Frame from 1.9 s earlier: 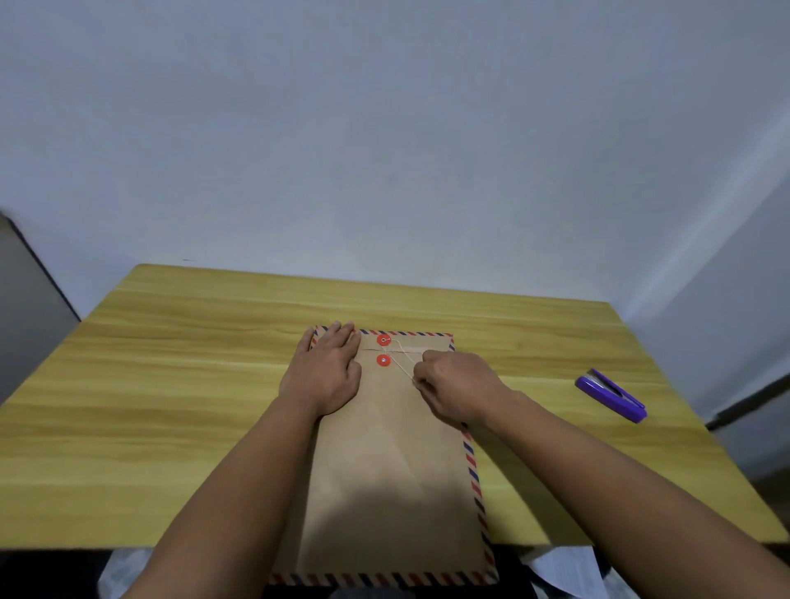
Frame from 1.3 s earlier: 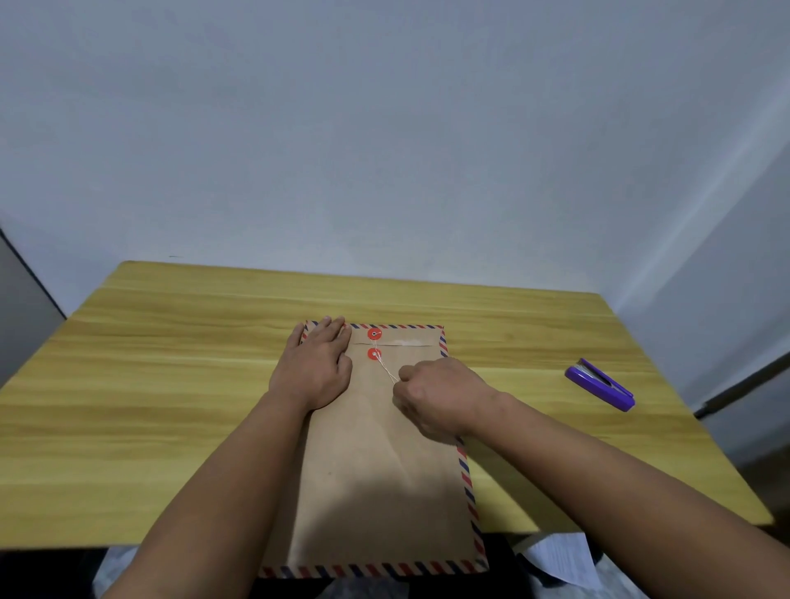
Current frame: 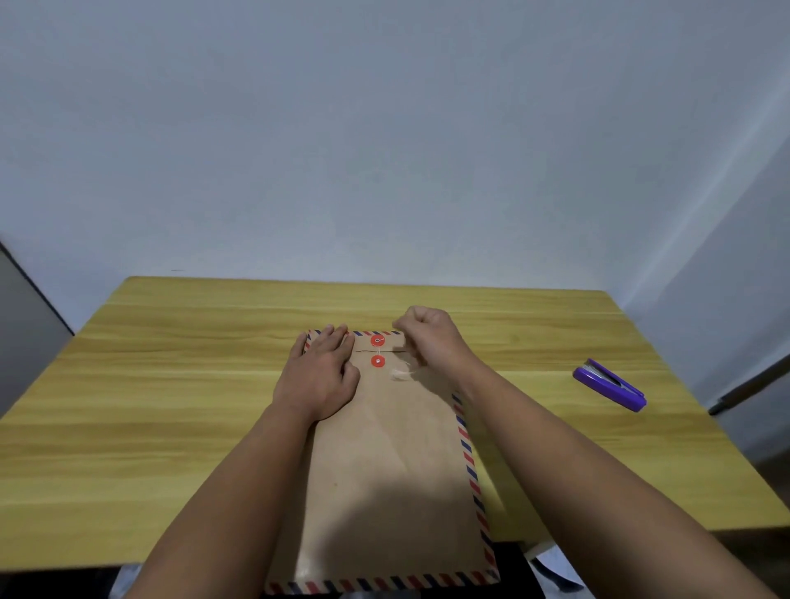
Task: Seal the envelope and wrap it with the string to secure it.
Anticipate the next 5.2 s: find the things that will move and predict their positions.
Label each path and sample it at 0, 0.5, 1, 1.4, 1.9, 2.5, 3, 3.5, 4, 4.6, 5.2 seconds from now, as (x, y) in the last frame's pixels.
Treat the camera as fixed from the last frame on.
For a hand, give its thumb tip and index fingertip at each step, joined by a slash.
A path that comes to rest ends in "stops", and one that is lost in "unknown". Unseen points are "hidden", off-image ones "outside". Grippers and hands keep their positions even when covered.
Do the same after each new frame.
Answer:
thin white closure string: (389, 338) (389, 341) (383, 355) (386, 354) (378, 352) (379, 352) (380, 351) (379, 352) (377, 352) (393, 354) hidden
right hand: (397, 326)/(410, 336) (410, 343)/(409, 343) (395, 365)/(391, 374) (414, 367)/(410, 372) (392, 373)/(384, 379) (374, 339)/(375, 350) (396, 334)/(395, 339) (380, 338)/(378, 346) (379, 373)/(380, 385) (417, 347)/(413, 356) (378, 334)/(375, 331)

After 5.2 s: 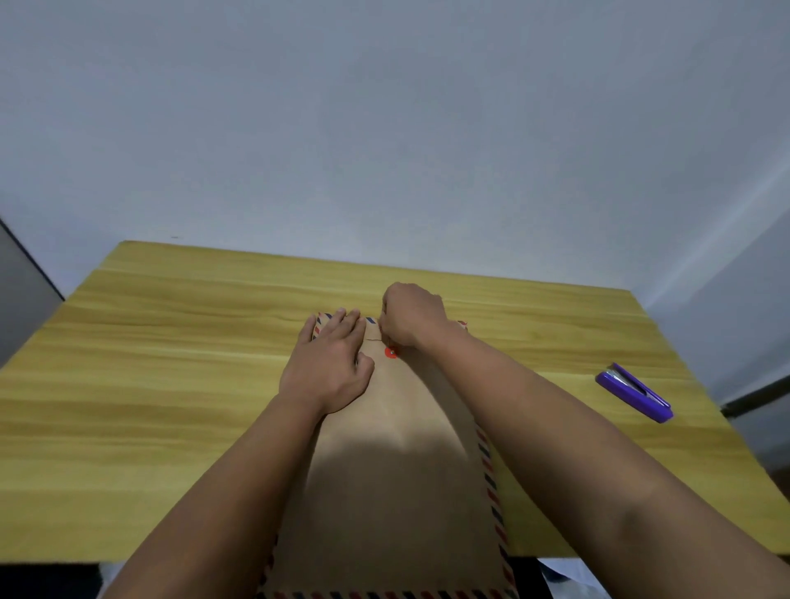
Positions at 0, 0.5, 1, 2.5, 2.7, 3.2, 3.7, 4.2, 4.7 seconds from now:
right hand: (393, 322)/(390, 319) (384, 354)/(387, 364) (410, 373)/(408, 385) (401, 320)/(405, 329) (400, 323)/(407, 332) (398, 320)/(403, 326) (390, 317)/(395, 327) (437, 335)/(449, 337) (472, 338)/(481, 348)

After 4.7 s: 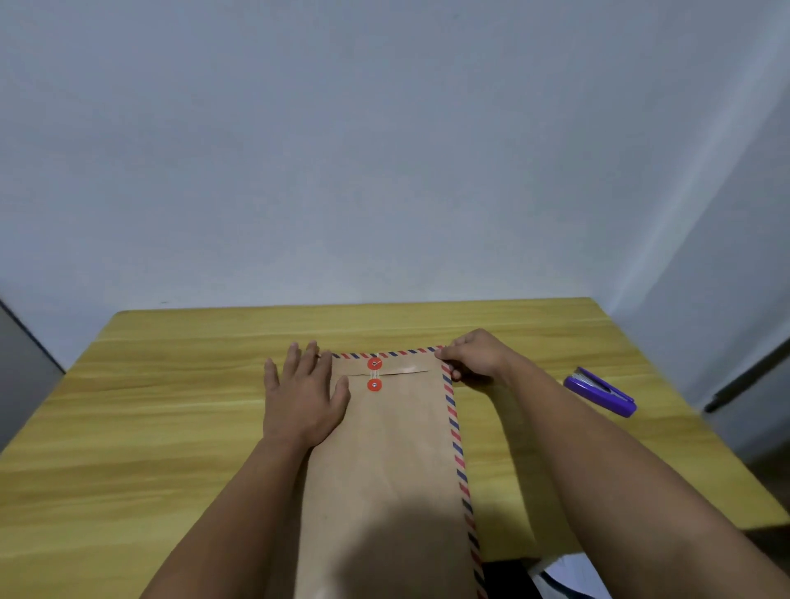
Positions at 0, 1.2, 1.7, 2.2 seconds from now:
brown airmail envelope: (380, 467) (394, 368) (404, 418) (402, 417)
left hand: (342, 380)/(325, 354) (321, 321)/(330, 309) (381, 395)/(359, 363) (379, 396)/(357, 364)
right hand: (441, 360)/(450, 369) (450, 337)/(464, 306) (420, 387)/(437, 359) (419, 386)/(434, 357)

